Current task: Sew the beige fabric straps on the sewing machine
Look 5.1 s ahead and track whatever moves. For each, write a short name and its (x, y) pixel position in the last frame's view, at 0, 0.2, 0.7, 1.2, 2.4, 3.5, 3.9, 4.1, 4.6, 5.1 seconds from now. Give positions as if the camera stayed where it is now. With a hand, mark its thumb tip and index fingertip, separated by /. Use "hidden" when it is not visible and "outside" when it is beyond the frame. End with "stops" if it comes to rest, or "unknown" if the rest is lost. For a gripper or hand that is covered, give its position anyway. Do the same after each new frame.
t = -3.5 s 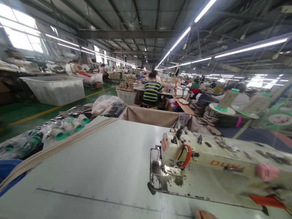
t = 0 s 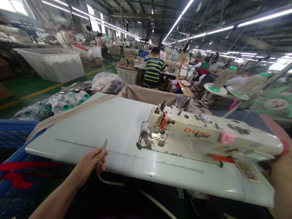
beige fabric strap: (99, 173) (99, 176) (96, 168) (90, 163) (111, 176) (149, 195) (148, 194) (148, 194) (147, 193) (150, 195)
metal thread snips: hidden hidden (248, 156) (151, 143) (148, 156) hidden hidden hidden hidden hidden
left hand: (106, 150)/(107, 153) (108, 151)/(107, 154) (101, 141)/(103, 142) (94, 138)/(98, 138) (121, 144)/(122, 140) (134, 148)/(138, 139) stops

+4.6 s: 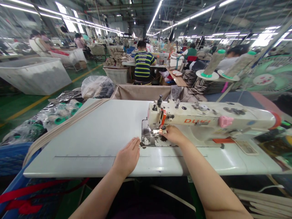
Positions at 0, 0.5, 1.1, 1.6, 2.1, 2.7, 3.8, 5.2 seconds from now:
beige fabric strap: (160, 189) (162, 190) (160, 190) (160, 191) (159, 190) (160, 193) (139, 172) (135, 182)
metal thread snips: hidden hidden hidden hidden hidden (227, 187) (151, 162) (147, 157)
left hand: (138, 149)/(141, 140) (137, 149)/(140, 140) (137, 149)/(140, 141) (137, 149)/(140, 141) (136, 149)/(140, 141) (132, 145)/(137, 144) (147, 164)/(152, 155) (146, 161)/(146, 161)
right hand: (160, 132)/(162, 135) (168, 132)/(167, 137) (165, 135)/(164, 134) (158, 135)/(158, 133) (163, 135)/(164, 136) (216, 186)/(224, 194) (147, 160)/(148, 167) (149, 158)/(149, 156)

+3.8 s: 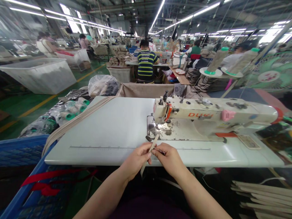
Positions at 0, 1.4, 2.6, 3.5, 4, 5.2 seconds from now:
beige fabric strap: (147, 159) (144, 168) (147, 159) (163, 150) (160, 142) (159, 137)
metal thread snips: (157, 151) (153, 147) (153, 158) (167, 154) (161, 148) (160, 144)
left hand: (155, 152)/(158, 145) (154, 150)/(153, 150) (146, 140)/(148, 142) (149, 135)/(146, 123) (157, 143)/(152, 127) (155, 138)/(156, 129)
right hand: (154, 150)/(155, 156) (156, 148)/(155, 147) (152, 159)/(150, 164) (166, 155)/(162, 144) (160, 148)/(159, 140) (159, 146)/(159, 137)

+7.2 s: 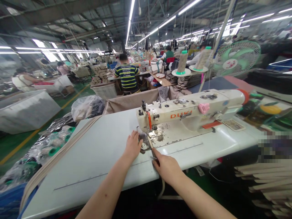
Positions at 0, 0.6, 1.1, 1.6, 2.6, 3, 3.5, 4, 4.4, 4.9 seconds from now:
beige fabric strap: (151, 145) (151, 143) (150, 141) (148, 139) (136, 135) (132, 135) (127, 140) (128, 139) (127, 140) (131, 140)
metal thread snips: (155, 159) (154, 159) (154, 159) (154, 155) (158, 159) (154, 154) (139, 162) (140, 159) (141, 158) (139, 164)
right hand: (156, 160)/(152, 149) (156, 161)/(154, 149) (156, 161)/(154, 150) (156, 161)/(153, 149) (155, 161)/(153, 151) (148, 158)/(148, 158) (134, 167)/(133, 165) (134, 166)/(135, 165) (136, 163)/(137, 166) (133, 166)/(136, 169)

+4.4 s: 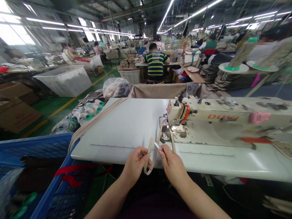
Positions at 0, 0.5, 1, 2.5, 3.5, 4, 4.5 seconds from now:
beige fabric strap: (162, 127) (164, 128) (165, 129) (182, 144) stops
metal thread snips: (158, 147) (155, 152) (157, 149) (209, 154) (230, 106) (227, 121) (227, 121)
left hand: (151, 152)/(148, 154) (146, 149)/(147, 149) (151, 154)/(152, 151) (163, 137)/(158, 125) (145, 124)/(136, 117) unknown
right hand: (160, 149)/(159, 152) (157, 152)/(158, 155) (159, 151)/(160, 155) (207, 152)/(211, 165) (243, 107)/(232, 102) unknown

